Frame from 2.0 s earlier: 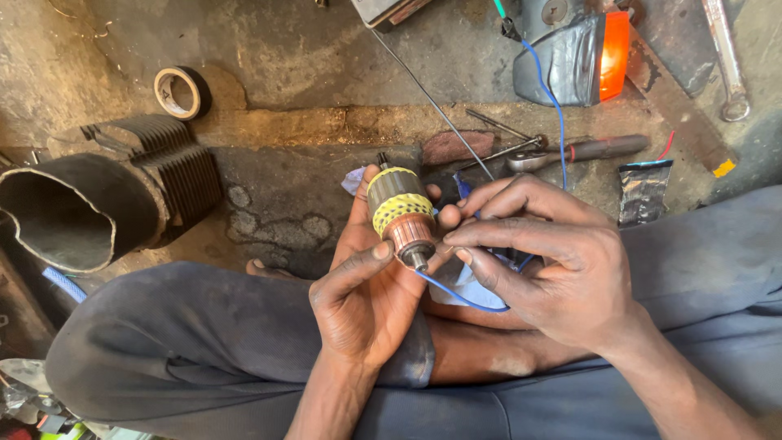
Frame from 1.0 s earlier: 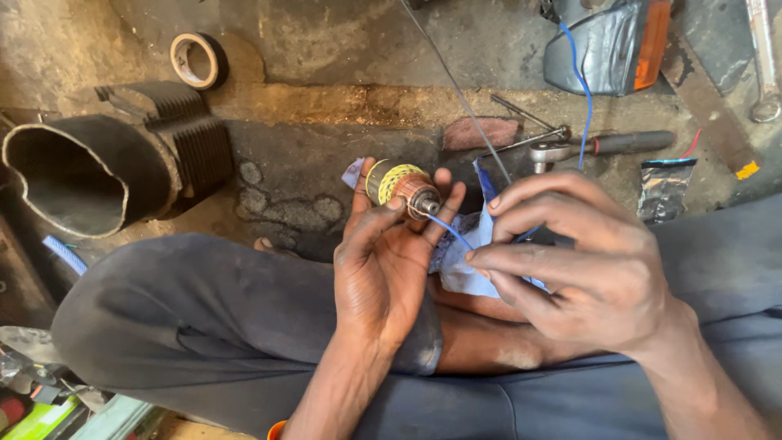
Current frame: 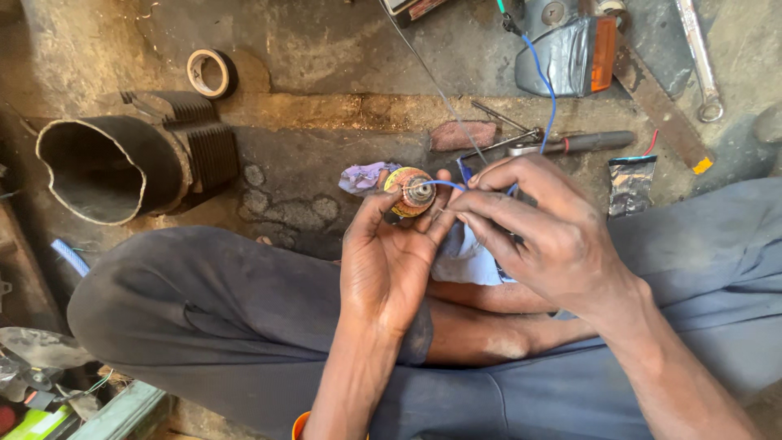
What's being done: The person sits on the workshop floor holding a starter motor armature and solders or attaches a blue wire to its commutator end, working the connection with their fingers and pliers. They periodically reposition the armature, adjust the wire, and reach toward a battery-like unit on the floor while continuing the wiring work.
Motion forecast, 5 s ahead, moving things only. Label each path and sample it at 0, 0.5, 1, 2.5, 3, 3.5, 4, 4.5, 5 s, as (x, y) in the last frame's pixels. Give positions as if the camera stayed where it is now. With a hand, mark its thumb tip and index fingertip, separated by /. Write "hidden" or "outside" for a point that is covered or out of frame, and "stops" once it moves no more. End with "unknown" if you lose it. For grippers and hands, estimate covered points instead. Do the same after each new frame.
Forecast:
left hand: (392, 193)/(408, 176) (397, 198)/(400, 171) (399, 197)/(409, 174) (409, 202)/(404, 173) (409, 202)/(402, 173) (411, 203)/(397, 171) (413, 205)/(396, 171) (419, 202)/(394, 169) (421, 201)/(394, 166)

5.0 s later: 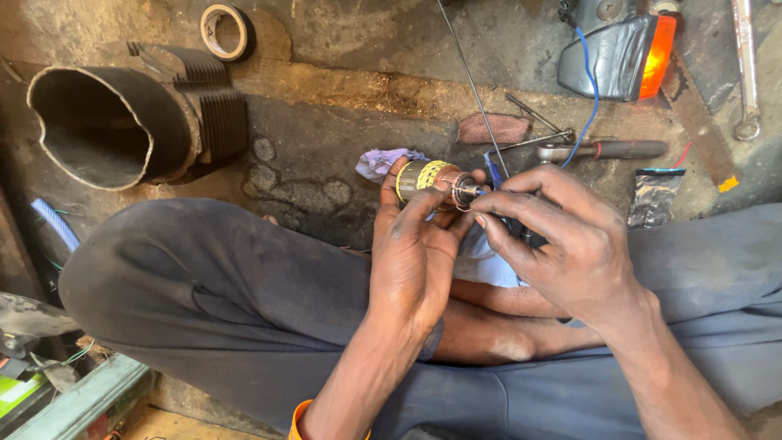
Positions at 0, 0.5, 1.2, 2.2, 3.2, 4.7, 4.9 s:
starter motor armature with yellow bands: (426, 182) (426, 182) (426, 183) (429, 186) (428, 186) (440, 187) (442, 187)
left hand: (441, 189)/(412, 151) (441, 189)/(412, 153) (440, 192)/(409, 154) (446, 192)/(411, 153) (455, 195)/(413, 156) (476, 202)/(426, 149) (481, 203)/(428, 150)
right hand: (484, 221)/(485, 200) (482, 221)/(482, 199) (482, 222)/(484, 203) (484, 223)/(486, 203) (488, 222)/(490, 203) (512, 209)/(519, 196) (510, 209)/(519, 197)

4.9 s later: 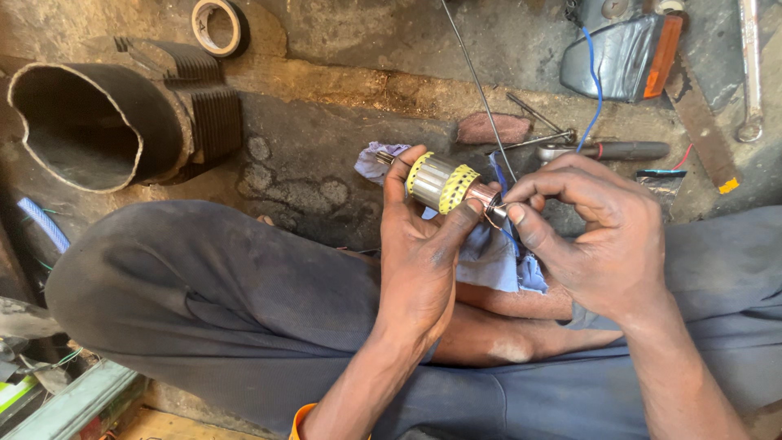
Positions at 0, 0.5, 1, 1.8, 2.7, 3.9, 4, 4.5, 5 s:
starter motor armature with yellow bands: (440, 185) (440, 185) (449, 180) (414, 109) (491, 123) (439, 111) (439, 111) (437, 114) (466, 161)
blue wire: (588, 133) (587, 131) (594, 111) hidden hidden (587, 101) (585, 104) (585, 105) (570, 197)
thin black wire: (485, 100) (485, 102) (488, 87) hidden hidden (467, 58) (467, 61) (468, 61) (485, 46)
left hand: (480, 201)/(426, 147) (480, 201)/(426, 147) (476, 201)/(437, 144) (444, 113)/(397, 69) (519, 171)/(464, 58) (473, 146)/(412, 67) (470, 145)/(412, 67) (470, 149)/(414, 71) (500, 152)/(487, 123)
right hand: (509, 207)/(518, 195) (508, 208)/(514, 196) (561, 167)/(569, 157) (500, 130)/(500, 117) (566, 96)/(562, 75) (505, 176)/(498, 156) (505, 177)/(498, 158) (503, 181)/(494, 159) (560, 146)/(551, 125)

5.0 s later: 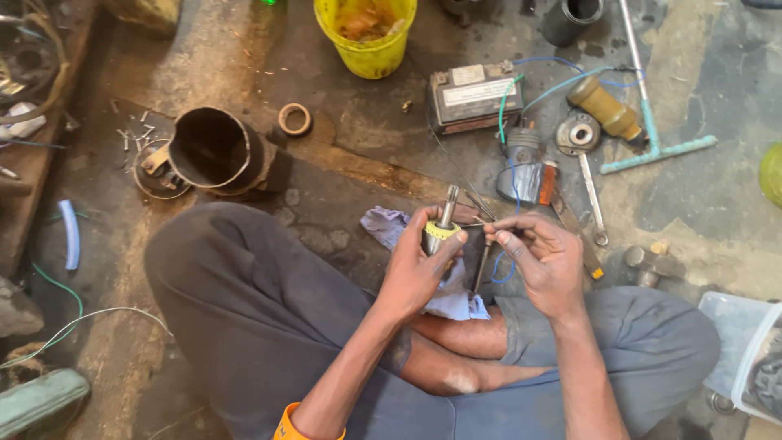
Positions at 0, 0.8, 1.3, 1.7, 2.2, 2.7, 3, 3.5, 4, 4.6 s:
starter motor armature with yellow bands: (441, 238) (445, 255) (449, 258) (446, 268) (449, 275) (437, 266) (434, 251) (413, 235) (403, 230) (449, 247)
blue wire: (510, 270) (511, 276) (508, 278) (516, 215) (515, 219) (498, 247) (480, 258) (476, 256) (513, 220) (498, 251)
thin black wire: (458, 171) (464, 184) (466, 183) (466, 186) (470, 189) (466, 192) (461, 189) (451, 188) (448, 183) (464, 185)
left hand: (465, 233)/(456, 216) (465, 251)/(458, 245) (463, 241)/(461, 255) (457, 236)/(470, 253) (457, 245)/(471, 242) (439, 232)/(451, 227) (432, 214)/(447, 225) (408, 201)/(428, 211) (378, 203)/(397, 205) (457, 241)/(454, 246)
right hand: (502, 238)/(497, 224) (502, 246)/(495, 239) (492, 245)/(490, 233) (482, 253)/(480, 243) (480, 252)/(477, 240) (516, 228)/(518, 215) (500, 241)/(496, 229) (495, 245)/(492, 233) (484, 262)/(480, 252) (512, 239)/(510, 229)

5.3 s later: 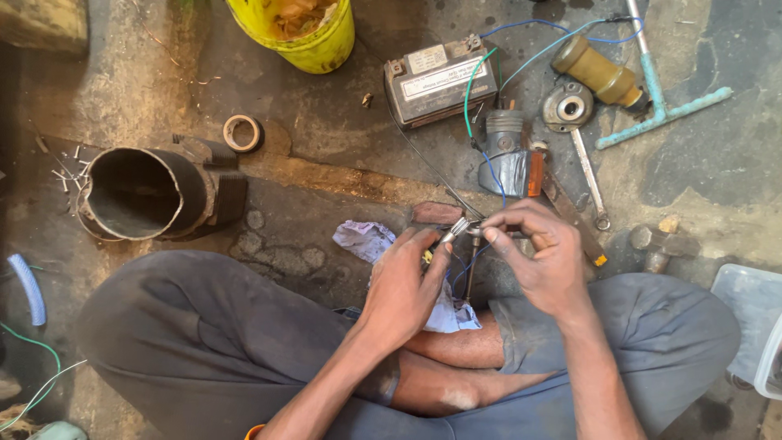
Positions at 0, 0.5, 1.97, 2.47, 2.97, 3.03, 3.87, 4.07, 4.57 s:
starter motor armature with yellow bands: (435, 252) (434, 255) (422, 241) hidden hidden hidden (413, 222) (404, 224) (379, 223)
blue wire: (483, 251) (489, 245) (504, 206) hidden hidden hidden hidden (484, 243) (463, 245)
left hand: (446, 247)/(439, 239) (448, 248)/(439, 242) (441, 254)/(432, 240) (445, 202)/(442, 184) (467, 181)/(466, 162) (464, 182)/(463, 162) (404, 192)/(428, 196) (384, 193)/(403, 201) (343, 204)/(369, 199)
right hand: (493, 231)/(491, 222) (500, 224)/(500, 215) (486, 235)/(487, 229) (472, 203)/(472, 203) (479, 183)/(475, 182) (471, 181)/(467, 178) (508, 200)/(507, 191) (512, 210)/(510, 198) (482, 247)/(477, 229)

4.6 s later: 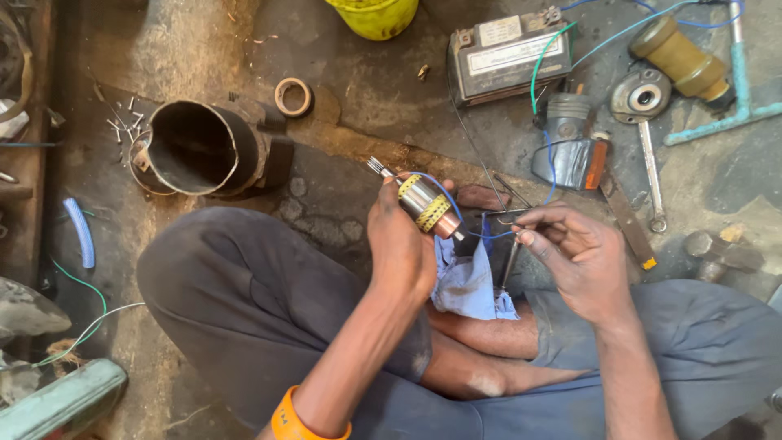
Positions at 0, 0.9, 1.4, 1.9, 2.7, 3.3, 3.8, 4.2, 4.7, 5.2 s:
starter motor armature with yellow bands: (423, 203) (470, 213) (480, 221) (479, 224) (468, 217) (444, 205) (452, 207) stops
blue wire: (507, 233) (519, 237) (511, 245) (506, 243) (519, 240) (500, 240) (493, 244) stops
left hand: (388, 180)/(415, 178) (455, 175)/(472, 187) (473, 184)/(489, 200) (473, 186)/(491, 201) (446, 182)/(469, 190) (415, 179)/(432, 179) (424, 180)/(439, 181) (427, 181)/(441, 182) stops
right hand: (527, 238)/(524, 219) (536, 227)/(532, 217) (516, 229)/(519, 220) (521, 223)/(522, 216) (533, 223)/(533, 215) (513, 238)/(513, 223) (506, 246)/(506, 233) (505, 247)/(506, 237) (513, 251)/(514, 242) (506, 244)/(510, 234)

